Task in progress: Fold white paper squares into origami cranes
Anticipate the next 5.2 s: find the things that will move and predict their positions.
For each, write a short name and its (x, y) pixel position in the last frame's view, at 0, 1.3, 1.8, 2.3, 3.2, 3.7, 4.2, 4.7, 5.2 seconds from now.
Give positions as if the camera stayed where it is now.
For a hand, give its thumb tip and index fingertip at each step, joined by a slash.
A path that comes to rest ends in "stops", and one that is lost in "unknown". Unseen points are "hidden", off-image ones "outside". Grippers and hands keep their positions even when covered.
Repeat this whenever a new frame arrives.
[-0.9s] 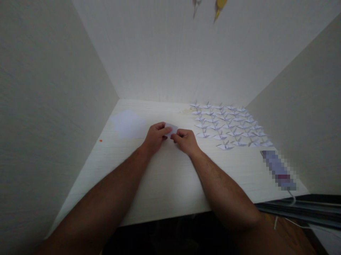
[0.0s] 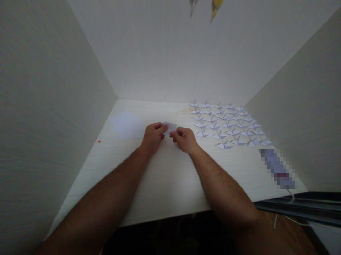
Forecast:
right hand: (171, 132)/(173, 139) (176, 132)/(174, 127) (176, 128)/(177, 130) (174, 131)/(174, 130) (176, 132)/(175, 130) (175, 128)/(175, 128) (175, 128)/(175, 126) (173, 130)/(175, 132) (174, 131)/(175, 133)

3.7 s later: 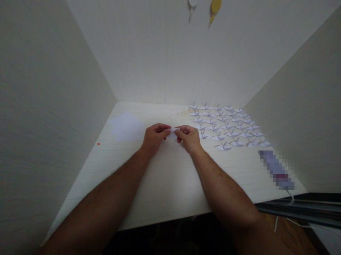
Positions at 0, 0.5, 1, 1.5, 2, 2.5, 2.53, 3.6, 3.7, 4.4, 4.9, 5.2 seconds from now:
right hand: (175, 130)/(174, 130) (175, 130)/(174, 128) (172, 132)/(174, 134) (173, 133)/(175, 135) (175, 131)/(175, 135) (175, 130)/(175, 134) (175, 131)/(176, 134) (175, 131)/(175, 135) stops

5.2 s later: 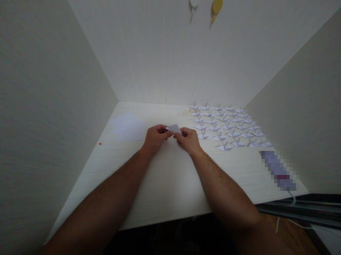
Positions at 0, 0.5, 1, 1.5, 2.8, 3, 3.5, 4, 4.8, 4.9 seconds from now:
right hand: (174, 134)/(175, 137) (174, 134)/(177, 137) (174, 135)/(179, 139) (175, 134)/(178, 138) (172, 134)/(175, 139) (171, 135)/(175, 140) (176, 131)/(175, 130) (176, 133)/(173, 133) (177, 133)/(175, 131) (177, 130)/(176, 129)

